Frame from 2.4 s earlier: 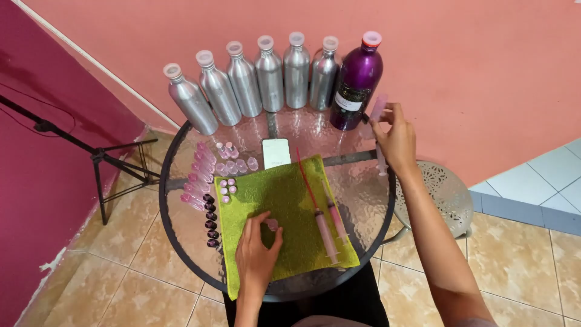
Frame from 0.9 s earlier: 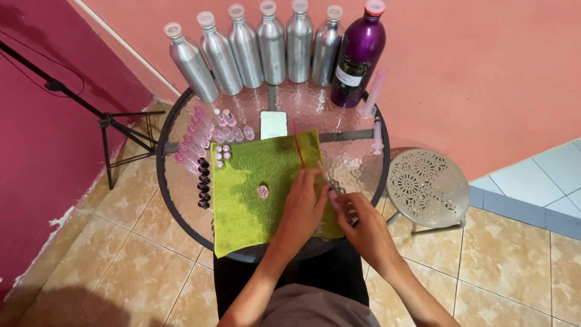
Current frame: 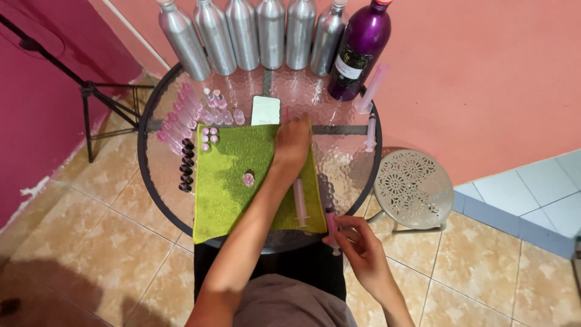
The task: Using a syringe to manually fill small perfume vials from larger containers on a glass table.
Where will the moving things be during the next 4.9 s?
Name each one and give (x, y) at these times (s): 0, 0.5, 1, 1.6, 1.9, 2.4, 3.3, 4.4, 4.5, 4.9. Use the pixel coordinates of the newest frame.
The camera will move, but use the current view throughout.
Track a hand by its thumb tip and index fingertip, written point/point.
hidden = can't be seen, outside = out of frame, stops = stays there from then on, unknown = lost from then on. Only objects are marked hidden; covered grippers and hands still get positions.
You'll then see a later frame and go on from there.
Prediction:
small pink syringe with needle: (332, 229) (329, 224) (337, 215) (339, 214) (339, 215) (350, 223) (321, 240) stops
left hand: (301, 132)/(305, 127) (293, 144)/(308, 126) (315, 242)/(310, 196) (301, 232)/(313, 215) (303, 237)/(307, 222) (305, 235)/(297, 229) (300, 174)/(298, 169) (298, 173)/(297, 176) stops
right hand: (339, 235)/(336, 223) (336, 229)/(332, 218) (344, 226)/(341, 215) (344, 224)/(345, 214) (344, 223)/(344, 214) (347, 229)/(331, 212) (301, 238)/(301, 228) (307, 241)/(304, 227) stops

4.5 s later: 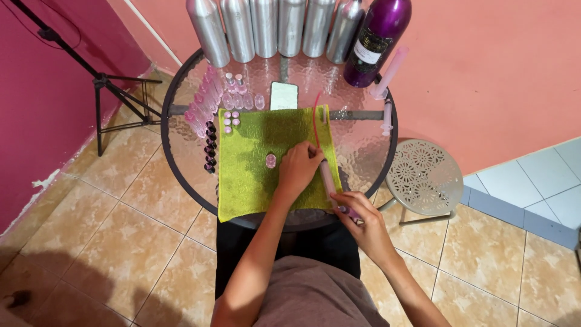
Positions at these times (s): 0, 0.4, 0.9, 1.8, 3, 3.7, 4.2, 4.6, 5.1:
small clear glass vial: (271, 161) (271, 161) (271, 161) (285, 116) (289, 99) (287, 92) (295, 99) stops
small pink syringe with needle: (350, 213) (348, 214) (363, 208) (340, 70) (326, 44) (306, 50) (309, 57) (312, 55) (314, 53)
left hand: (321, 151)/(316, 158) (323, 151)/(317, 156) (310, 180)/(313, 176) (286, 125)/(284, 117) (292, 101)/(289, 97) (293, 93)/(289, 85) (298, 100)/(295, 92) (301, 101)/(296, 92) (299, 100)/(295, 101)
right hand: (333, 212)/(330, 197) (335, 213)/(331, 197) (348, 209)/(355, 188) (358, 44)/(350, 51) (339, 28)/(328, 30) (316, 32)/(307, 32) (316, 34)/(304, 33) (320, 31)/(305, 27) (322, 32)/(309, 27)

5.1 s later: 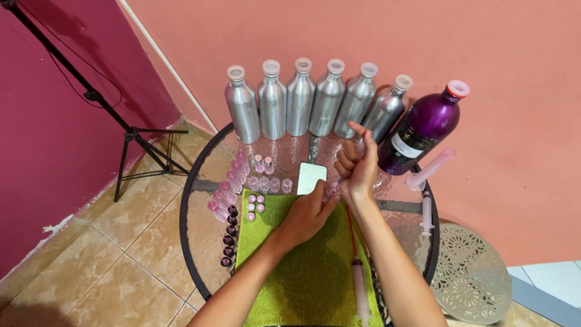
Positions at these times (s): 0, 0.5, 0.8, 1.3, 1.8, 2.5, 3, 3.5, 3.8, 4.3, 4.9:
small clear glass vial: (330, 191) (329, 190) (323, 184) (331, 192) (332, 197) (328, 209) (328, 209) (328, 209) (329, 206) (345, 191) (342, 196)
small pink syringe with needle: (356, 152) (355, 152) (346, 152) (352, 158) (351, 166) (337, 181) (336, 182) (336, 180) (341, 178) (365, 165) (362, 164)
left hand: (335, 197)/(330, 196) (332, 198)/(327, 195) (326, 195)/(320, 190) (337, 199)/(329, 197) (339, 202)/(329, 197) (324, 251)/(305, 214) (301, 275)/(269, 243) (321, 244)/(306, 230) (335, 217)/(322, 209) (353, 202)/(343, 191) (345, 203)/(338, 192)
right hand: (366, 133)/(351, 126) (367, 131)/(349, 127) (360, 133)/(350, 122) (369, 131)/(355, 123) (370, 132)/(354, 123) (349, 143)/(334, 146) (347, 147)/(334, 153) (345, 145)/(330, 148) (353, 141)/(336, 141) (390, 129)/(372, 122) (386, 128)/(368, 122)

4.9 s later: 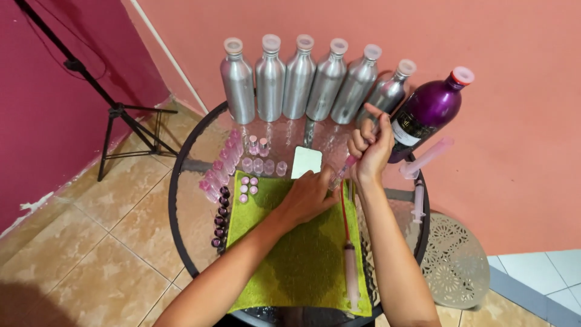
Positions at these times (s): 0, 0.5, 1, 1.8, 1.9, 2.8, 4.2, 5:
small clear glass vial: (336, 182) (334, 183) (334, 183) (342, 181) (341, 182) (312, 157) (302, 143) (305, 143)
small pink syringe with needle: (358, 151) (358, 153) (361, 155) (370, 152) (370, 153) (358, 133) stops
left hand: (339, 189)/(332, 178) (337, 191)/(331, 175) (338, 189)/(332, 179) (343, 189)/(337, 181) (345, 190)/(337, 184) (314, 163)/(311, 154) (300, 147)/(307, 143) (303, 147)/(306, 142)
right hand: (384, 115)/(367, 107) (386, 116)/(368, 108) (397, 120)/(379, 110) (403, 116)/(384, 107) (402, 117)/(383, 107) (411, 114)/(354, 110) (402, 112)/(368, 136) (405, 113)/(375, 136)

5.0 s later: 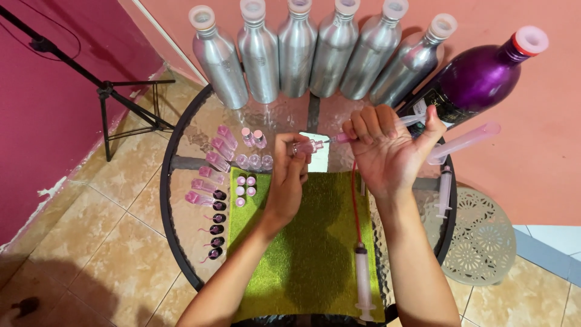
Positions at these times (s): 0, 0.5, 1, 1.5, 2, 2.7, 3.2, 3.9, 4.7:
small clear glass vial: (304, 147) (310, 147) (309, 147) (311, 147) (315, 145) (322, 155) (326, 163) stops
small pink syringe with needle: (368, 131) (369, 132) (370, 132) (370, 127) (369, 132) (380, 133) (390, 144) (381, 151) (380, 147)
left hand: (302, 151)/(306, 142) (307, 153)/(310, 144) (305, 151)/(308, 142) (310, 162)/(309, 147) (312, 149)/(312, 135) (324, 158)/(317, 147) (331, 170)/(330, 155) (333, 173)/(330, 162) (333, 172)/(330, 163)
right hand: (439, 110)/(395, 139) (437, 109)/(398, 138) (434, 110)/(399, 139) (442, 112)/(383, 123) (438, 116)/(394, 142) (446, 116)/(408, 141) (451, 122)/(418, 148) (420, 127)/(396, 155) (419, 125)/(398, 151)

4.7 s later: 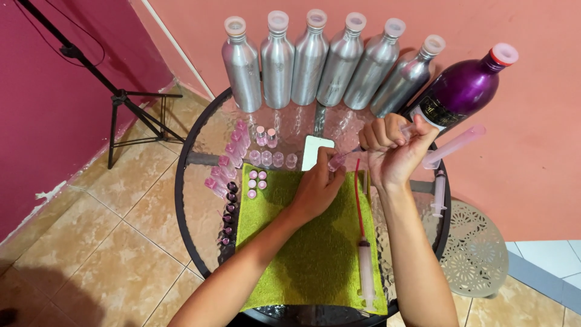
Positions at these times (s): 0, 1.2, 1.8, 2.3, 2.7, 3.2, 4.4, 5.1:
small clear glass vial: (337, 162) (339, 163) (348, 169) (344, 173) (347, 175) (345, 169) (353, 182) (357, 186)
small pink syringe with needle: (386, 138) (369, 126) (366, 132) (367, 137) (375, 138) (373, 130) (370, 149) (365, 151)
left hand: (341, 168)/(338, 160) (345, 169)/(344, 162) (354, 177)/(350, 172) (356, 182)/(351, 179) (355, 184)/(350, 182) (354, 180)/(348, 177) (360, 191)/(353, 181) (364, 194)/(349, 180)
right hand: (419, 118)/(401, 142) (387, 108)/(377, 102) (376, 106)/(368, 111) (380, 107)/(371, 110) (394, 107)/(380, 111) (393, 106)/(381, 102) (388, 105)/(375, 105) (386, 107)/(372, 108)

